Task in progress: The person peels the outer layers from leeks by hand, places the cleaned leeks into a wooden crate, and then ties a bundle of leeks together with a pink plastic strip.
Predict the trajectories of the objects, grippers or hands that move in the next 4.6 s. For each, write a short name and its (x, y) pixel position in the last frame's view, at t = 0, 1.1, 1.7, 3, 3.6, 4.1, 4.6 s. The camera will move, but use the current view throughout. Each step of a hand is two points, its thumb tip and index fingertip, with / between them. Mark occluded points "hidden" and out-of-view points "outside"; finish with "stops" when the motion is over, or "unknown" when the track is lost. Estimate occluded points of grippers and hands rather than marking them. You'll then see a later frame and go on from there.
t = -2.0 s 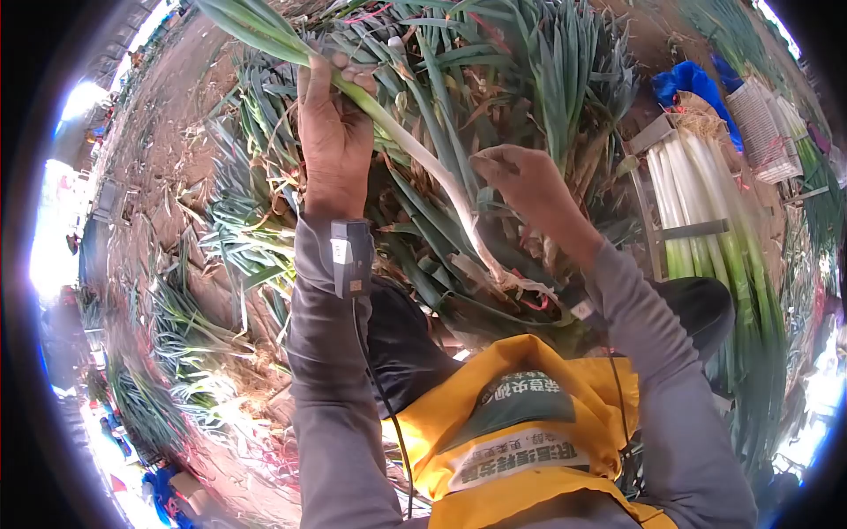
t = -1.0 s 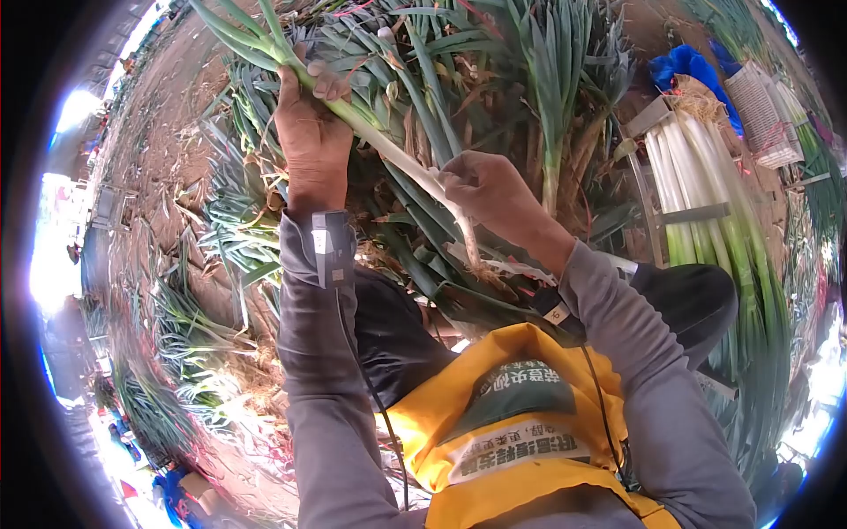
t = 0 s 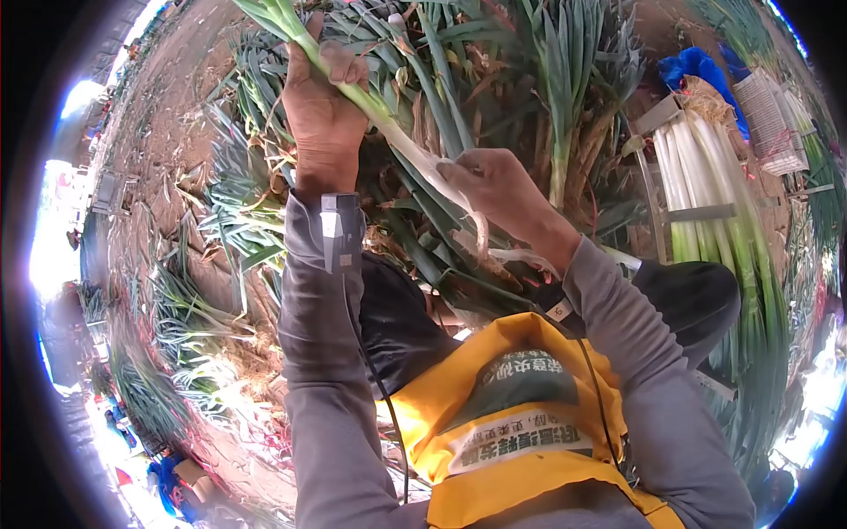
thin leek: (389, 128) (393, 91) (385, 98) (341, 107) hidden hidden hidden
thick leek with broad leaves: (561, 143) (561, 143) (561, 143) (561, 143) (561, 144) (562, 144) (526, 152)
left hand: (290, 44)/(324, 14) (310, 39)/(329, 26) (308, 38)/(325, 23) (237, 75)/(262, 70) (155, 256)/(153, 253) (213, 219)/(219, 207) (467, 67)/(479, 90)
right hand: (446, 166)/(452, 181) (450, 154)/(452, 143) (432, 163)/(438, 165) (459, 221)/(457, 194) (523, 246)/(519, 237) (551, 169)/(565, 166) (533, 161)/(526, 142)

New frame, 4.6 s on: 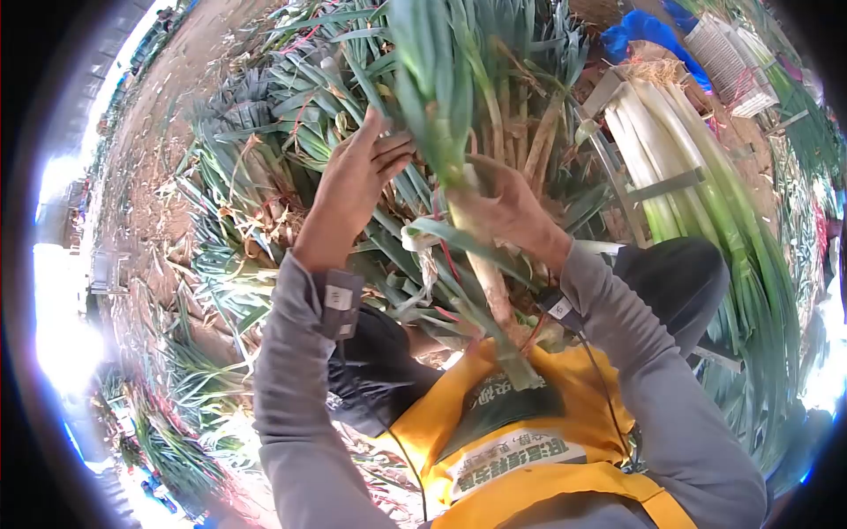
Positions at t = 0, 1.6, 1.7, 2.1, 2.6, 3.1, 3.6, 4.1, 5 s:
thick leek with broad leaves: (453, 179) (260, 182) (247, 189) (247, 175) (236, 179) (278, 143) (322, 155) (267, 184) (286, 192)
left hand: (370, 114)/(395, 128) (253, 187)/(226, 172) (218, 177)/(210, 172) (263, 150)/(241, 146) (184, 193)/(215, 145) (240, 132)/(268, 102) (271, 116)/(261, 93) (193, 171)/(205, 146) (194, 158)/(235, 119)
right hand: (452, 192)/(447, 171) outside outside (196, 514)/(186, 514) (235, 187)/(241, 132) (266, 132)/(277, 103) (320, 122)/(324, 117) (505, 289)/(500, 274) (272, 163)/(283, 186)

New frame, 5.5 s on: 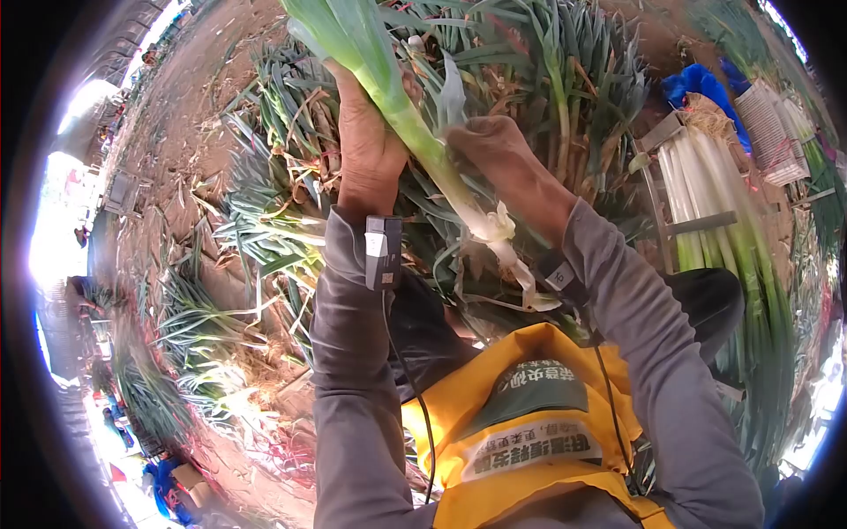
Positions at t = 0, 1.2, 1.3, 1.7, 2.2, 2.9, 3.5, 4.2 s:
thick leek with broad leaves: (421, 140) (401, 136) (415, 133) (429, 137) (427, 126) (400, 127) (381, 129) (359, 149)
left hand: (326, 62)/(389, 52) (332, 55)/(354, 44) (345, 53)/(366, 43) (325, 58)/(382, 54) (351, 50)/(379, 44) (321, 58)/(329, 52) (279, 77)/(287, 69) (274, 108)/(293, 107)
right hand: (453, 116)/(448, 145) (534, 221)/(531, 207) (498, 184)/(496, 155) (438, 157)/(445, 145) (440, 140)/(451, 132) (503, 247)/(500, 231) (491, 219)/(493, 195) (573, 294)/(567, 280)

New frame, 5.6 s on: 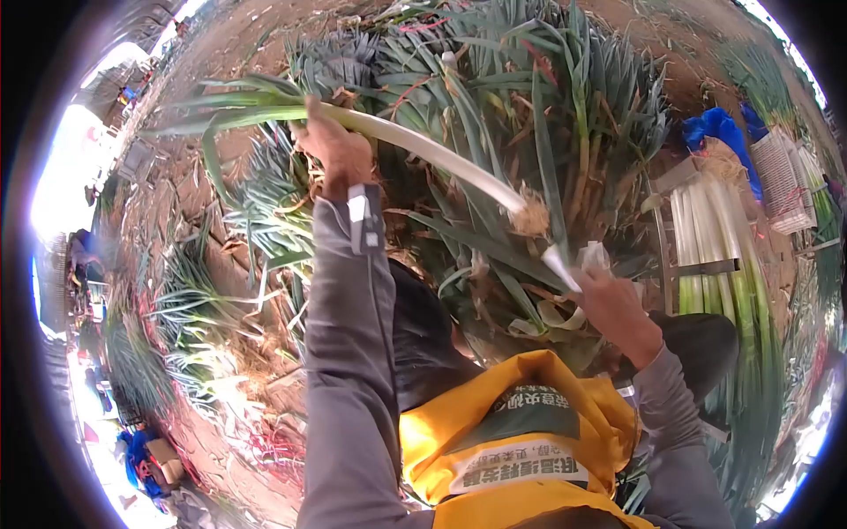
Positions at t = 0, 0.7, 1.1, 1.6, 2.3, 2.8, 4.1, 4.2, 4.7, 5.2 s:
thick leek with broad leaves: (384, 130) (489, 111) (436, 113) (430, 94) (423, 137) (389, 118) (520, 121) (521, 123) (489, 121) (450, 143)
left hand: (311, 98)/(299, 102) (467, 76)/(457, 60) (394, 69)/(396, 63) (393, 80)/(394, 71) (352, 103)/(361, 104) (328, 89)/(342, 96) (547, 110)/(542, 93) (544, 105)/(540, 97) (493, 139)/(511, 120) (455, 114)/(447, 105)
right hand: (578, 294)/(577, 275) (510, 141)/(513, 126) (516, 324)/(516, 314) (527, 204)/(514, 198) (646, 227)/(629, 225) (688, 340)/(705, 316) (582, 64)/(576, 79) (583, 72)/(578, 79) (453, 128)/(481, 105) (615, 141)/(610, 151)

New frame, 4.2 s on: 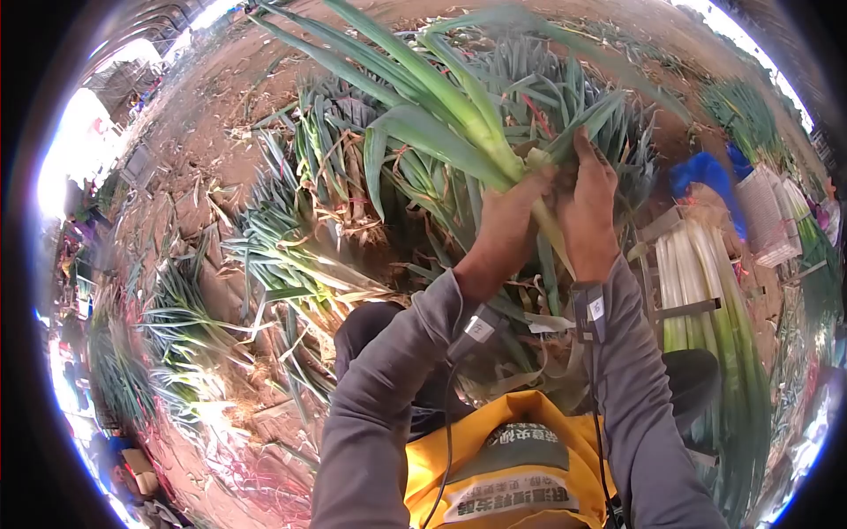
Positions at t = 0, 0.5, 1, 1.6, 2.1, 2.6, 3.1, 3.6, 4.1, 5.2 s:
thick leek with broad leaves: (524, 185) (489, 181) (454, 197) (474, 159) (801, 228) (770, 340) (719, 341) (717, 333) (717, 335) (707, 315)
left hand: (547, 172)/(544, 163) (497, 197)/(513, 180) (466, 173)/(458, 163) (388, 140)/(414, 139) (574, 188)/(579, 196) (643, 257)/(635, 253) (717, 270)/(717, 264) (713, 267)/(720, 252) (717, 267)/(716, 264) (525, 276)/(500, 263)
right hand: (581, 138)/(576, 145) (465, 188)/(490, 167) (605, 197)/(600, 207) (528, 300)/(540, 274) (792, 242)/(798, 219) (769, 340)/(778, 334) (733, 351)/(736, 348) (738, 330)/(735, 344) (736, 349)/(743, 341) (626, 264)/(632, 258)

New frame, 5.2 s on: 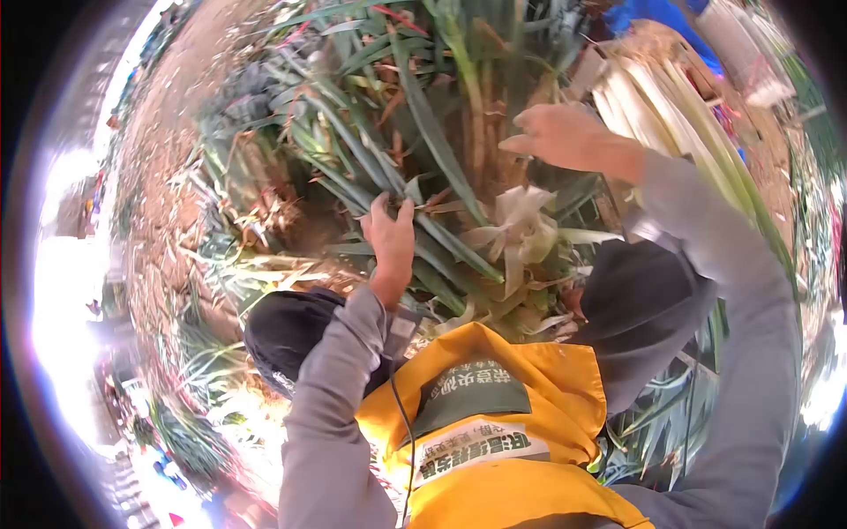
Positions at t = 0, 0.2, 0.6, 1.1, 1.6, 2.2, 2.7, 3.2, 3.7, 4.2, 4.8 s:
bunch of loose leek leaves and peels: (490, 258) (490, 258) (447, 272) (476, 276) (478, 280) (474, 278) (451, 241) (357, 138) (385, 62) outside (218, 48)
left hand: (409, 201)/(384, 196) (398, 262)/(380, 270) (418, 275)/(411, 277) (449, 291)/(448, 286) (445, 281)/(451, 282) (449, 275)/(454, 272) (412, 265)/(430, 256) (137, 240)/(166, 175) (330, 68)/(364, 63) (156, 37)/(155, 21) (191, 115)/(199, 106)
right hand: (507, 146)/(529, 132) (415, 172)/(439, 164) (433, 302)/(424, 273) (527, 196)/(546, 187) (526, 253)/(524, 243) (523, 258)/(525, 255) (518, 244)/(520, 232) (553, 325)/(553, 266) (461, 135)/(467, 128) unknown

